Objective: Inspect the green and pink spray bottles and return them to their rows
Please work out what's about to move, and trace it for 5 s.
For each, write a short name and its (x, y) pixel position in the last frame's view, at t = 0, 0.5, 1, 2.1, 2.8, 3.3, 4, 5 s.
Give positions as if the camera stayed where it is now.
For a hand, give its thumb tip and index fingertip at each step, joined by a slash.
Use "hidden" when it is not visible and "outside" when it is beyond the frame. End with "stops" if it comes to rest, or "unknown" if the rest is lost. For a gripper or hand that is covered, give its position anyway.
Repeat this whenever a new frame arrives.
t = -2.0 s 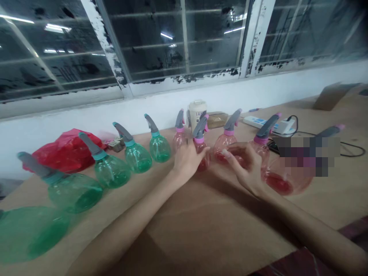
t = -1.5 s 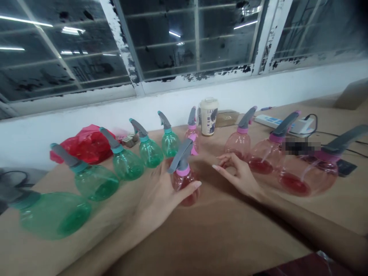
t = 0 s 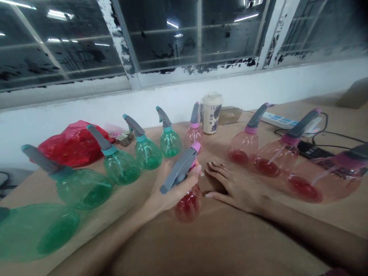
left hand: (200, 168)/(199, 174) (203, 171)/(203, 161) (206, 172)/(200, 175) (208, 172)/(204, 176) (204, 172)/(206, 166) (202, 168)/(199, 176) (197, 169)/(199, 162) (195, 169)/(194, 157)
right hand: (209, 198)/(206, 171) (212, 196)/(206, 171) (214, 185)/(207, 171) (215, 191)/(209, 168) (216, 189)/(211, 163) (217, 194)/(212, 166) unknown

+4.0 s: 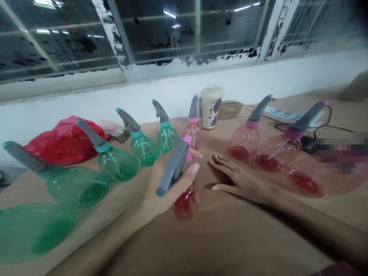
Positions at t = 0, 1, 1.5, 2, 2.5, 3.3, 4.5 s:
pink spray bottle: (183, 192) (177, 196) (207, 163) (216, 138) stops
pink spray bottle: (247, 138) (247, 138) (247, 138) (247, 138) (247, 138) (247, 142) (165, 222)
left hand: (195, 166)/(198, 158) (194, 166)/(193, 153) (197, 175)/(184, 143) (194, 182)/(190, 168) (196, 184)/(194, 170) (195, 185)/(193, 170) (188, 169)/(191, 161)

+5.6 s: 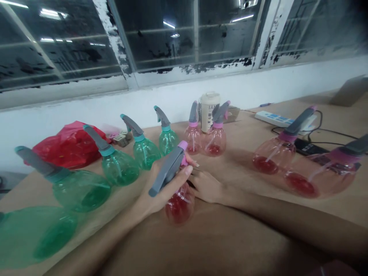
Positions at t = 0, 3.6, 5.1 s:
pink spray bottle: (179, 197) hidden (171, 201)
right hand: (183, 185)/(177, 175) (186, 184)/(178, 176) (188, 192)/(184, 183)

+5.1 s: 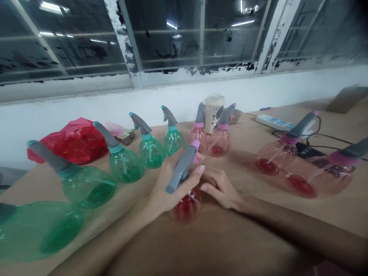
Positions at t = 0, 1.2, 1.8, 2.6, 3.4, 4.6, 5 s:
pink spray bottle: (186, 195) (248, 152) (246, 143) (250, 142) stops
pink spray bottle: (278, 154) (278, 154) (278, 154) (279, 153) (236, 187) (196, 211) (195, 211)
pink spray bottle: (322, 173) (322, 173) (322, 173) (322, 173) (322, 173) (324, 174) (326, 180)
left hand: (202, 168)/(202, 162) (202, 189)/(199, 173) (199, 191)/(200, 178) (200, 190)/(201, 177) (209, 190)/(204, 167) (202, 178)/(200, 165) (200, 179)/(200, 164)
right hand: (197, 189)/(191, 181) (244, 154)/(256, 149) (237, 145)/(253, 134) (274, 154)/(279, 141) (227, 203)/(222, 176) (315, 182)/(328, 169) (312, 191)/(326, 176)

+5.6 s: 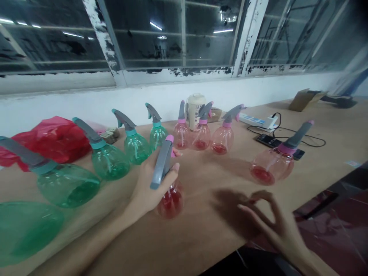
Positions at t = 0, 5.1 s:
pink spray bottle: (170, 193) (174, 183)
left hand: (177, 165)/(178, 156) (182, 167)/(186, 152)

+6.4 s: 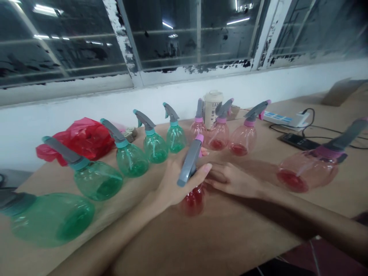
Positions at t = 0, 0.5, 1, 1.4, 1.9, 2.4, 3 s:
pink spray bottle: (193, 191) (202, 201) (199, 187) (250, 166) (296, 146) (295, 140) (305, 144)
pink spray bottle: (312, 167) (312, 167) (312, 167) (313, 162) (345, 164) (342, 170) (238, 184)
left hand: (208, 166)/(209, 155) (201, 177)/(195, 140) (188, 200)/(179, 167) (237, 181)/(224, 157) (287, 161)/(268, 141) (288, 155)/(270, 132) (231, 172)/(222, 146)
right hand: (208, 183)/(195, 169) (254, 200)/(243, 185) unknown

